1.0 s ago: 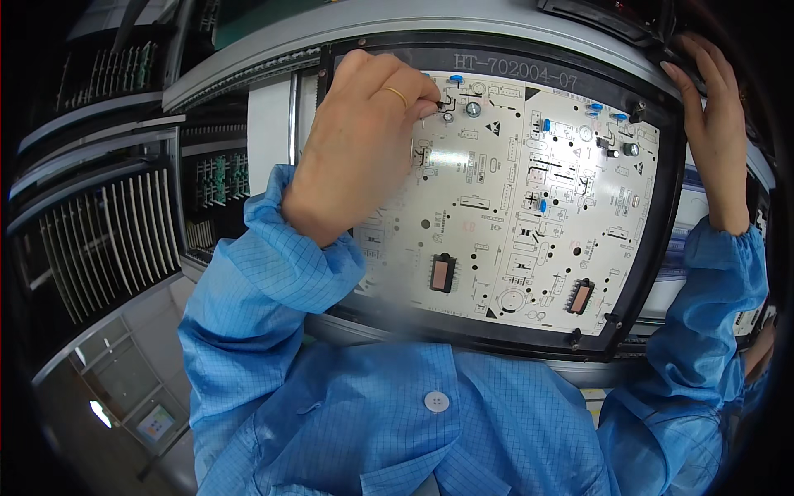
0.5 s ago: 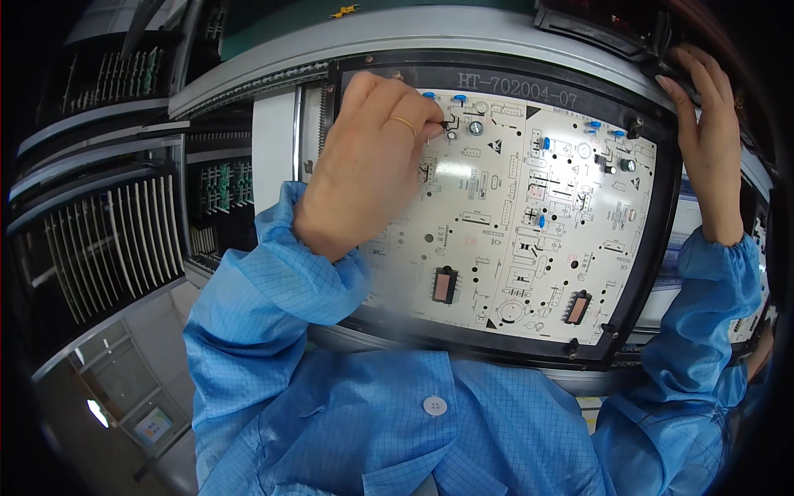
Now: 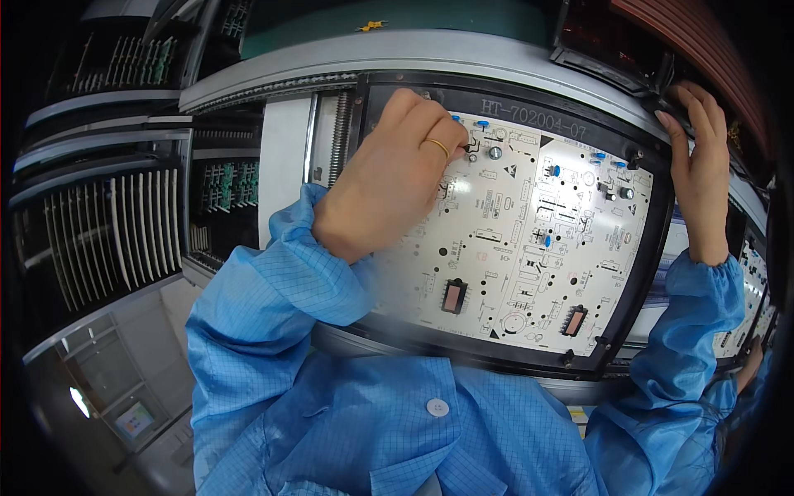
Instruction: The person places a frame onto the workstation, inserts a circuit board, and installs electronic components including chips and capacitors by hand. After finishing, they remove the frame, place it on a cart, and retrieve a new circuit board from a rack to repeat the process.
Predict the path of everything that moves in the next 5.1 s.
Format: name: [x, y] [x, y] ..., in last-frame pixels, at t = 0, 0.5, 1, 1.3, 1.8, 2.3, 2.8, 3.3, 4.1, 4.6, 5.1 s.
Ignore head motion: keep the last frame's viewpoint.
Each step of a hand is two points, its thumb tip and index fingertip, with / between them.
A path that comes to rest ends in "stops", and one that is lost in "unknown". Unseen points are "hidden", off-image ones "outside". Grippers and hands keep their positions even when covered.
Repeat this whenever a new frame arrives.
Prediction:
left hand: [450, 153]/[463, 141] [458, 156]/[463, 142] [468, 156]/[470, 144] [465, 155]/[467, 145] [462, 152]/[466, 145] [452, 198]/[464, 172] [324, 180]/[335, 135] [338, 201]/[364, 164] [330, 196]/[358, 170] stops
right hand: [675, 114]/[678, 88] [674, 113]/[679, 86] [676, 105]/[679, 79] [674, 102]/[675, 76] [674, 100]/[674, 72] [672, 99]/[673, 72] [692, 135]/[690, 125] [575, 223]/[571, 204] [565, 225]/[551, 207] [564, 234]/[551, 215] [582, 253]/[551, 211]

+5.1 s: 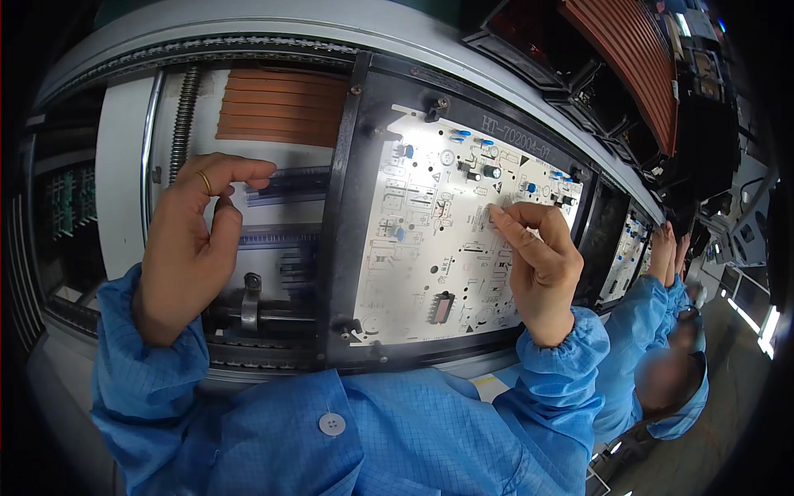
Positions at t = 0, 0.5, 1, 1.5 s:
black frame holding a white circuit board: [476, 238] [475, 239] [372, 220] [396, 239]
left hand: [218, 211]/[264, 171] [339, 285]/[332, 215] [199, 246]/[194, 194] [152, 266]/[158, 236]
right hand: [516, 246]/[499, 213] [537, 147]/[554, 85] [495, 59]/[502, 26] [528, 70]/[519, 52]

